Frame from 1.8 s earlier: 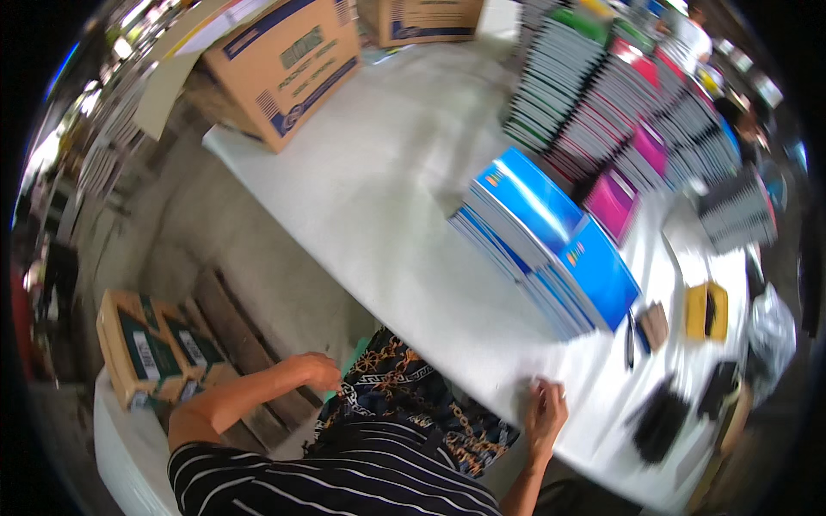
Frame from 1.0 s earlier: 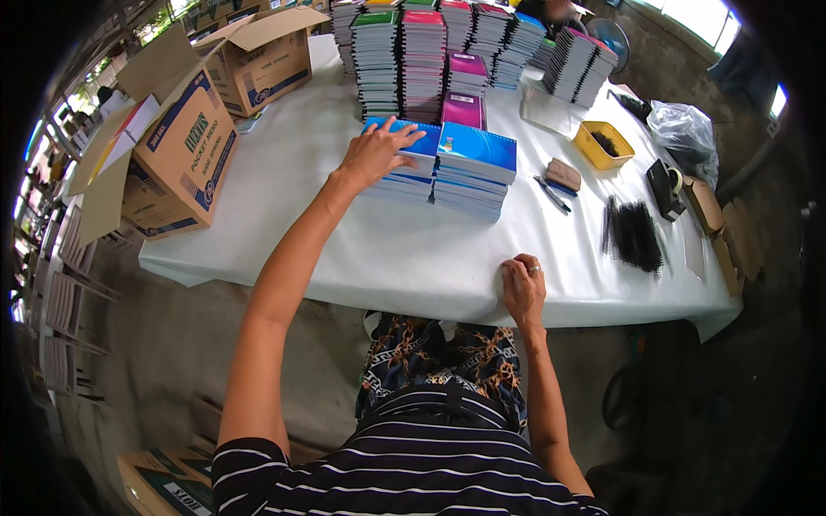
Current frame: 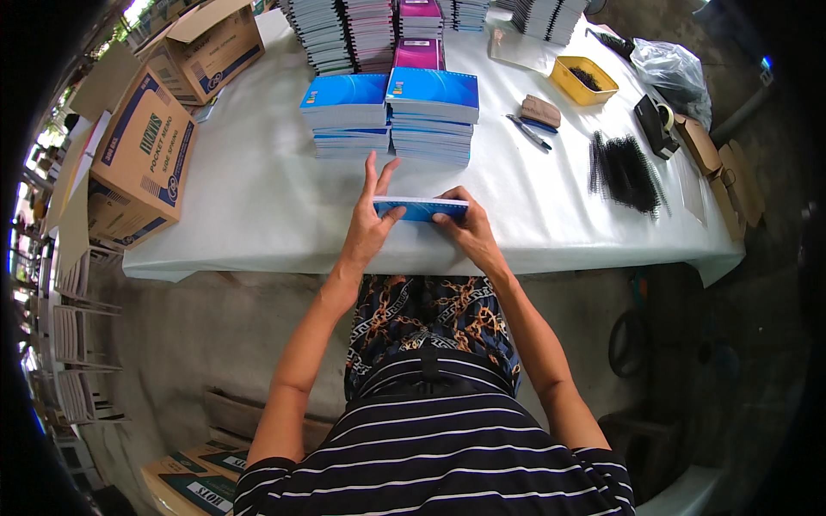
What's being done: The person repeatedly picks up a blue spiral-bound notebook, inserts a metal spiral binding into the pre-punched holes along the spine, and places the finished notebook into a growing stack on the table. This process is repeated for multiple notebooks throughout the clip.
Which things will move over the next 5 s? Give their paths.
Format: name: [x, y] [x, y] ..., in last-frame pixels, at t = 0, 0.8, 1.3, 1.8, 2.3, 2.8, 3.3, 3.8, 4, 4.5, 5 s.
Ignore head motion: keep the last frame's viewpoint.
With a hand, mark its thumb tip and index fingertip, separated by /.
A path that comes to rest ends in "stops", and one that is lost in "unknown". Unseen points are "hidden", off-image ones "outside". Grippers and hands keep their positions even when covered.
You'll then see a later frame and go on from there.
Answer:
blue pocket notebook: [421, 209] [418, 208] [416, 205] [417, 207] [418, 207] [423, 205] [411, 214] [426, 219] [425, 211] [444, 200] [456, 190]
black spiral coil: hidden hidden [534, 174] [504, 200] [509, 202] [498, 209] [491, 211] [496, 225] [505, 229] [503, 197] [502, 198]
brown rubbing pad: [541, 111] [541, 111] [541, 111] [541, 111] [541, 111] [541, 113] [550, 99] [493, 192] [485, 195] [496, 176] [488, 184]
left hand: [413, 208]/[373, 151] [448, 216]/[466, 180] [456, 212]/[465, 172] [457, 216]/[467, 174] [458, 214]/[468, 172] [469, 225]/[481, 188] [432, 228]/[454, 189] [431, 234]/[445, 178] [437, 232]/[441, 186] [450, 210]/[445, 173] [458, 202]/[421, 133]
right hand: [432, 214]/[441, 207] [592, 156]/[595, 155] [513, 180]/[508, 168] [473, 209]/[469, 201] [480, 202]/[482, 191] [547, 133]/[534, 123] [540, 108]/[551, 85] [522, 200]/[492, 193] [513, 196]/[480, 194] [537, 168]/[492, 178] [505, 174]/[484, 186]

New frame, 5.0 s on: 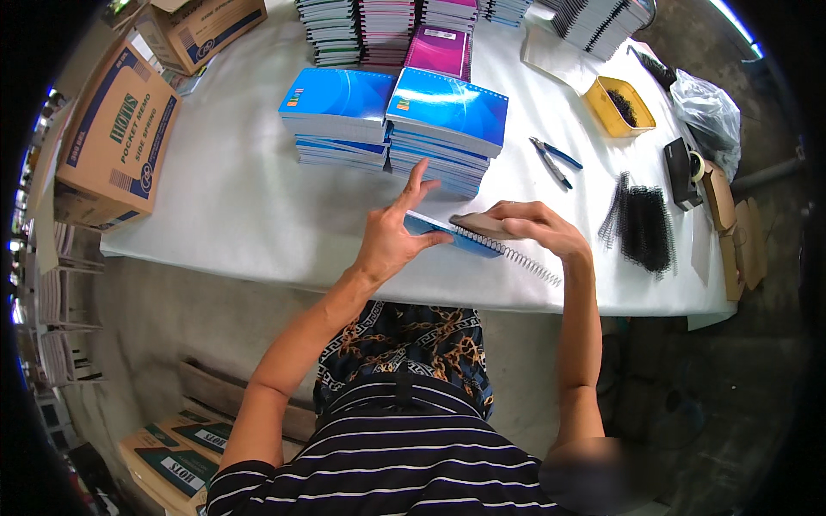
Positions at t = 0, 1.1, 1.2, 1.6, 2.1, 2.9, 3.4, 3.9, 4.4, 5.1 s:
blue pocket notebook: [453, 236] [483, 245] [485, 245] [484, 241] [481, 242] [417, 219] [228, 195] stops
blue pocket notebook: [337, 94] [337, 94] [337, 94] [337, 94] [337, 94] [337, 94] [334, 95] [333, 100] [320, 132] [410, 249]
black spiral coil: [503, 252] [498, 242] [498, 240] [497, 240] [497, 242] [434, 222] [246, 185] [242, 178] stops
brown rubbing pad: [492, 226] [497, 222] [494, 218] [580, 121] [599, 148] stops
blue-handled cutting pliers: [555, 160] [555, 160] [555, 160] [555, 160] [579, 175] [473, 272] [530, 232] stops
left hand: [454, 242]/[424, 156] [469, 238]/[458, 171] [468, 239]/[452, 170] [465, 245]/[482, 217] [467, 253]/[473, 216] [421, 246]/[423, 203] [250, 235]/[238, 192] [248, 153]/[292, 149] [244, 145]/[302, 145] [399, 258]/[363, 181]
right hand: [514, 224]/[487, 219] [511, 225]/[493, 220] [515, 225]/[492, 219] [571, 133]/[587, 122] [570, 180]/[577, 170] [469, 268]/[464, 270] [365, 128]/[362, 109] [363, 132]/[346, 112] [346, 163]/[333, 147] [424, 256]/[438, 243]

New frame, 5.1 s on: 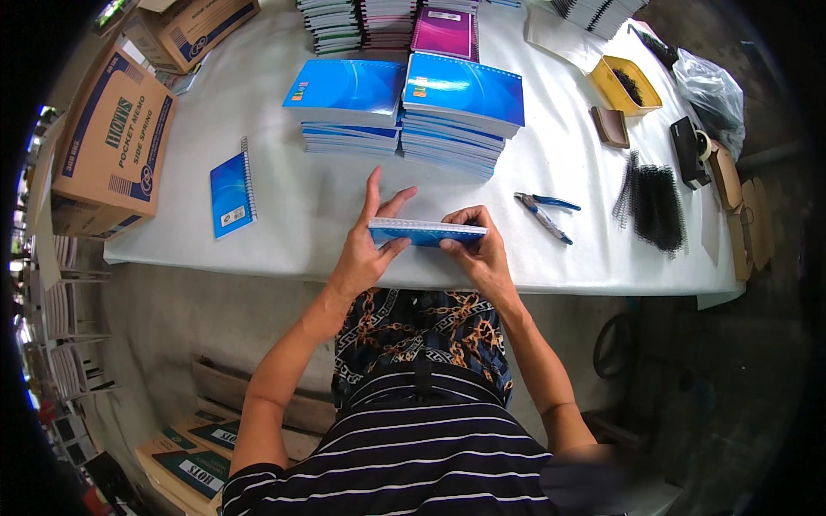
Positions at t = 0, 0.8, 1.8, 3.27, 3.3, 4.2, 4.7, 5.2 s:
blue pocket notebook: [427, 233] [413, 235] [417, 228] [426, 243] [422, 243] [399, 253] [406, 233] [422, 225]
black spiral coil: hidden hidden [577, 194] [507, 278] [506, 274] [495, 262] [493, 260] [486, 241]
brown rubbing pad: [609, 126] [609, 126] [609, 126] [629, 136] [622, 134] [620, 91] [478, 231] [477, 212]
left hand: [416, 243]/[375, 166] [451, 241]/[476, 195] [463, 235]/[479, 189] [462, 267]/[492, 234] [469, 266]/[501, 233] [428, 263]/[463, 209] [434, 253]/[442, 190] [436, 236]/[438, 168]
right hand: [441, 239]/[455, 226] [627, 163]/[632, 165] [539, 185]/[539, 173] [597, 147]/[613, 121] [606, 154]/[618, 126] [622, 95]/[616, 77] [502, 251]/[472, 224] [492, 220]/[464, 202]

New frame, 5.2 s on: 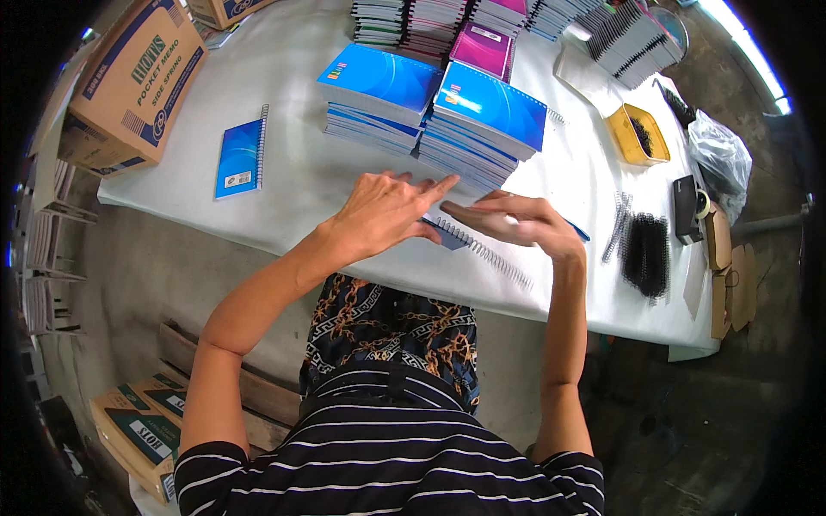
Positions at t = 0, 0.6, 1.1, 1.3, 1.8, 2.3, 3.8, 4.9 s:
blue pocket notebook: [426, 227] [438, 216] [464, 226] [468, 226] [470, 224] [464, 220] [434, 218] [245, 163]
black spiral coil: [485, 253] [489, 247] [487, 232] [486, 226] [485, 220] [473, 215] [451, 229] [220, 177]
brown rubbing pad: [487, 222] [477, 215] [502, 215] [497, 211] [584, 183] stops
blue-handled cutting pliers: [580, 232] [580, 232] [580, 232] [580, 232] [580, 232] [580, 232] [460, 277] [535, 246]
left hand: [438, 239]/[454, 175] [445, 230]/[434, 144] [450, 226]/[440, 146] [454, 226]/[437, 147] [449, 218]/[463, 184] [445, 217]/[466, 192] [432, 246]/[445, 202] [245, 172]/[249, 145]
right hand: [497, 233]/[471, 212] [488, 223]/[475, 209] [511, 216]/[482, 204] [520, 214]/[488, 201] [583, 201]/[597, 185] [475, 224]/[484, 211] [462, 272]/[454, 273] [371, 175]/[345, 153]

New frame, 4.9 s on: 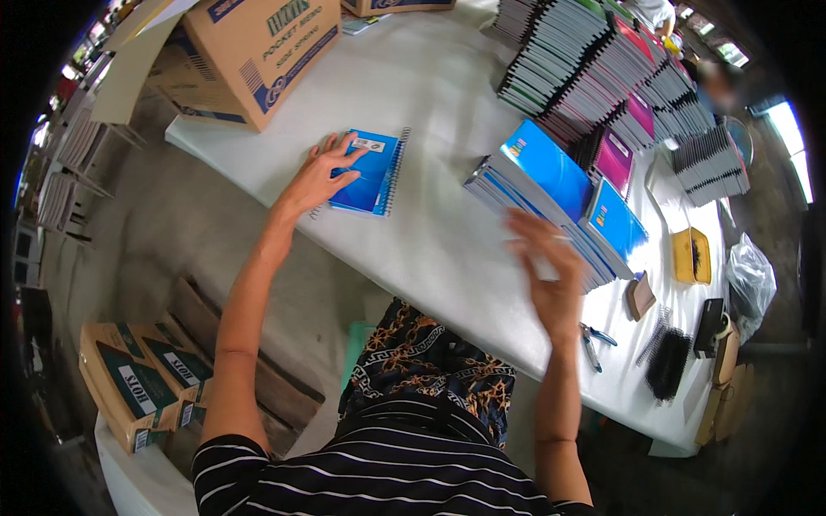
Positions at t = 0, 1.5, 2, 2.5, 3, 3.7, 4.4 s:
blue pocket notebook: [547, 168] [535, 173] [519, 313] [517, 299] [525, 309] [523, 300] [522, 302]
black spiral coil: hidden hidden hidden hidden [663, 302] [593, 329] [576, 327]
left hand: [353, 178]/[364, 151] [514, 195]/[563, 178] [508, 317]/[491, 225] [506, 301]/[493, 218] [532, 319]/[571, 287] [534, 314]/[568, 283] [540, 318]/[577, 285]
right hand: [512, 253]/[504, 229] [597, 291]/[583, 283] [523, 315]/[527, 303] [518, 308]/[531, 303] [663, 307]/[665, 303] [576, 327]/[583, 311] [560, 325]/[568, 317]

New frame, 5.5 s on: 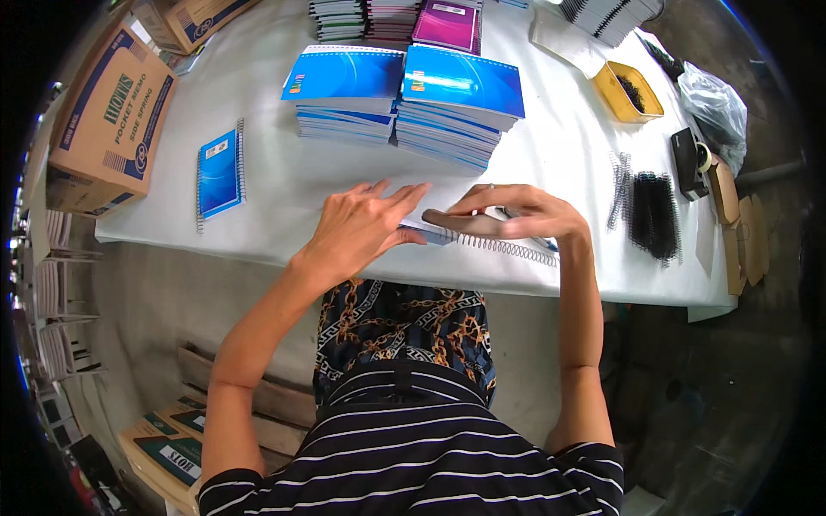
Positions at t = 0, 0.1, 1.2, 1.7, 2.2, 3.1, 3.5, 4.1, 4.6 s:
blue pocket notebook: [403, 228] [402, 228] [419, 213] [422, 217] [434, 214] [393, 187] [406, 195] [400, 192] [361, 209]
black spiral coil: [501, 246] [493, 247] [469, 227] [442, 217] [445, 206] [402, 190] [427, 199] [418, 192] [379, 207]
brown rubbing pad: [470, 224] [461, 218] [453, 200] [428, 185] [552, 166] [560, 173] stops
blue-handled cutting pliers: [537, 235] [537, 235] [537, 235] [537, 235] [537, 235] [520, 207] [441, 260] [425, 251] [452, 246]
left hand: [412, 243]/[423, 181] [415, 242]/[427, 181] [420, 215]/[372, 129] [417, 215]/[367, 131] [398, 210]/[415, 172] [392, 224]/[391, 175] [417, 232]/[410, 190] [404, 227]/[399, 182] [356, 239]/[347, 193]
right hand: [499, 239]/[455, 212] [486, 232]/[452, 205] [480, 203]/[450, 192] [456, 196]/[427, 184] [557, 186]/[558, 159] [519, 215]/[520, 189] [436, 269]/[441, 239] [420, 262]/[426, 234] [445, 239]/[443, 236]

